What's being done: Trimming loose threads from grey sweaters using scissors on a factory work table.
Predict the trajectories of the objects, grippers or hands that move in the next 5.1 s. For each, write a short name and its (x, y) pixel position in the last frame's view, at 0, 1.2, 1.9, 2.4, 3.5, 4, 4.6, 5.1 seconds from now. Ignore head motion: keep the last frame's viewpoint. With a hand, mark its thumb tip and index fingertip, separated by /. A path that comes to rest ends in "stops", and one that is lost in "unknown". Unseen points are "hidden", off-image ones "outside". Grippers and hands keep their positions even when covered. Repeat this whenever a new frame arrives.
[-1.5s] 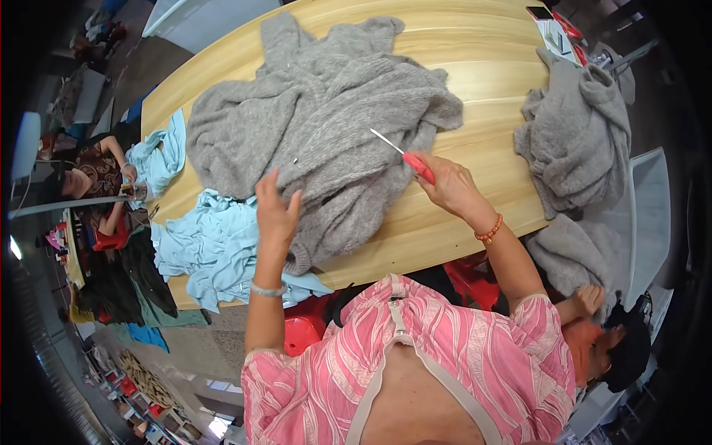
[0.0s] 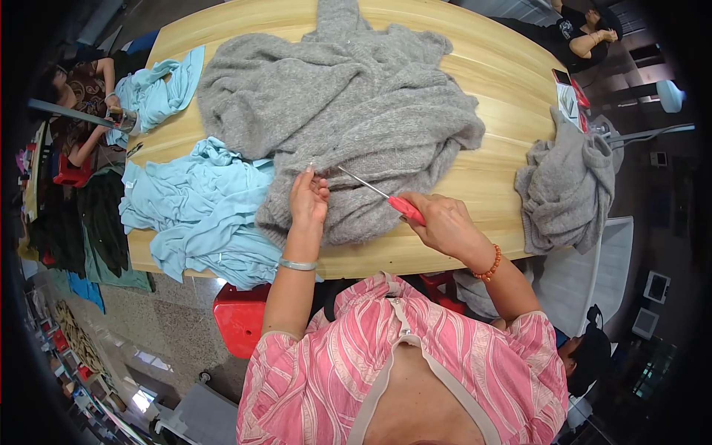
red-handled scissors: (392, 200) (378, 220) (350, 223) (432, 184) (400, 247) (383, 259) (387, 254) (400, 242)
grey knit sweater: (369, 145) (370, 156) (371, 156) (354, 153) (358, 151) (357, 150) (360, 146) (360, 141)
left hand: (309, 167)/(310, 171) (335, 207)/(338, 202) (335, 206)/(341, 197) (274, 80)/(265, 67) (331, 228)/(326, 218) (330, 241)/(329, 227) (271, 206)/(264, 193) (275, 192)/(276, 179)
right hand: (409, 217)/(405, 199) (401, 231)/(407, 220) (380, 232)/(382, 218) (440, 205)/(439, 186) (416, 263)/(422, 251) (406, 272)/(410, 260) (409, 268)/(409, 252) (414, 254)/(412, 241)

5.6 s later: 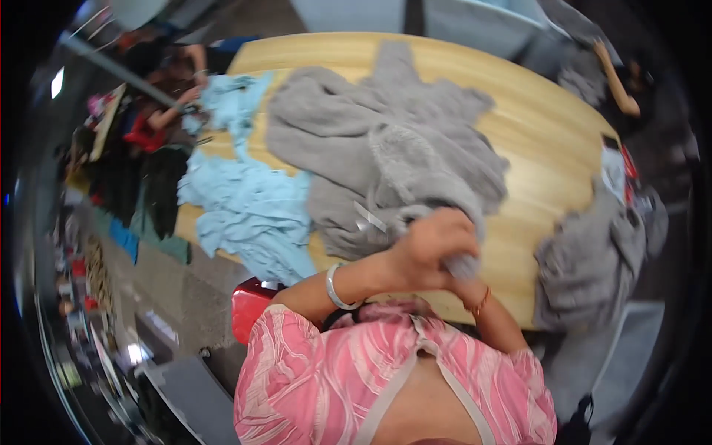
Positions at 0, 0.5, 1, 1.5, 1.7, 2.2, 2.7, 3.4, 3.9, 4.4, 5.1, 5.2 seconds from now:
red-handled scissors: (496, 260) (567, 239) (494, 244) (461, 239) (444, 239) (415, 181) (424, 210) (470, 244) (474, 249) (468, 249) (413, 220) (411, 212)
grey knit sweater: (412, 200) (567, 194) (554, 182) stops
grey knit sweater: (315, 120) (315, 120) (377, 147) (376, 158) (358, 160) (352, 163) (357, 162) (324, 176) (367, 175) (338, 174) (387, 173) (379, 180)
left hand: (450, 259)/(460, 247) (461, 201)/(467, 182) (380, 219)/(383, 207) (403, 202)/(398, 181) (404, 191)/(403, 167) (407, 195)/(408, 169) (407, 196)/(406, 165) (251, 153)/(242, 139) (393, 186)/(394, 178) (314, 171)/(311, 165) (376, 210)/(374, 196) (353, 197)/(347, 184)
right hand: (422, 254)/(421, 229) (562, 252)/(569, 239) (496, 262)/(502, 240) (467, 258)/(469, 235) (453, 257)/(456, 236) (425, 200)/(433, 195) (435, 232)/(443, 228) (470, 262)/(476, 253) (474, 265)/(480, 259) (470, 265)/(475, 257) (427, 240)/(423, 217) (424, 235)/(420, 212)

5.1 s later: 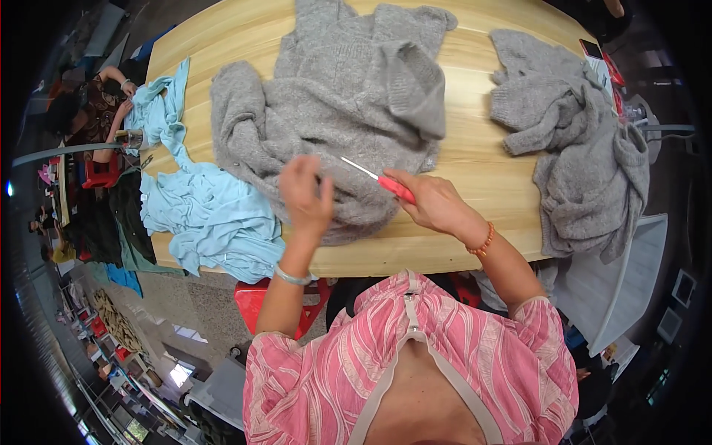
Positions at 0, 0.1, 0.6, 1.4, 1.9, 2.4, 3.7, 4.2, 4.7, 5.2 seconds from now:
red-handled scissors: (382, 180) (376, 171) (389, 154) (376, 179) (404, 246) (395, 218) (372, 233) (455, 225) (523, 218) (571, 212)
grey knit sweater: (328, 142) (325, 148) (317, 158) (321, 149) (328, 147) (331, 143) (318, 139) (472, 85) (648, 137) (621, 141)
grey knit sweater: hidden hidden (448, 38) (448, 38) (448, 38) (448, 38) (448, 38) (448, 38) (448, 38) (489, 21)
left hand: (334, 180)/(326, 165) (304, 172)/(291, 160) (230, 214)/(228, 208) (354, 228)/(341, 205) (331, 206)/(325, 203) (301, 182)/(302, 178) (260, 191)/(250, 189) (510, 238)/(532, 242) (634, 188)/(638, 176) (447, 77)/(451, 58)
right hand: (404, 200)/(392, 173) (399, 194)/(387, 167) (403, 178)/(397, 151) (399, 200)/(383, 175) (426, 258)/(418, 238) (416, 232)/(407, 213) (399, 240)/(394, 227) (520, 125)/(535, 79) (632, 176)/(650, 165) (563, 224)/(579, 209)

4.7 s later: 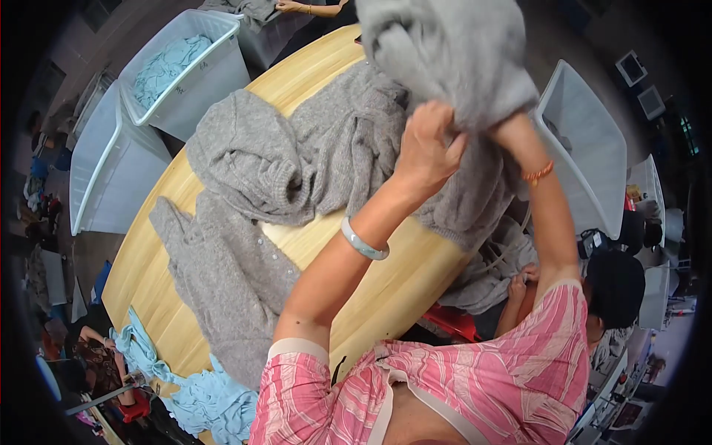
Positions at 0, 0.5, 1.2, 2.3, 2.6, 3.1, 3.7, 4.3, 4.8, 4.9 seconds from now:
red-handled scissors: (401, 267) (448, 209) (343, 263) (287, 339) (289, 344) (268, 357) (285, 379) (323, 301) (349, 285) (351, 286)
grey knit sweater: (451, 56) (438, 92) stops
grey knit sweater: (249, 154) (242, 155) (230, 259) (258, 273) (251, 266) (257, 269) (251, 271) (214, 226) (235, 218) (229, 221)
left hand: (458, 139)/(446, 128) (279, 205)/(269, 188) (213, 388)/(209, 378) (252, 365)/(246, 360) (231, 328)/(207, 318) (213, 324)/(214, 315) (237, 361)/(235, 355) (88, 340)/(88, 323) (260, 258)/(256, 262) (260, 261)/(261, 265)
right hand: (470, 110)/(475, 75) (449, 226)/(452, 197) (358, 279)/(346, 253) (305, 348)/(286, 332) (307, 351)/(289, 335) (290, 361)/(277, 348) (307, 381)/(289, 369) (336, 317)/(328, 298) (355, 301)/(349, 281) (358, 301)/(352, 281)

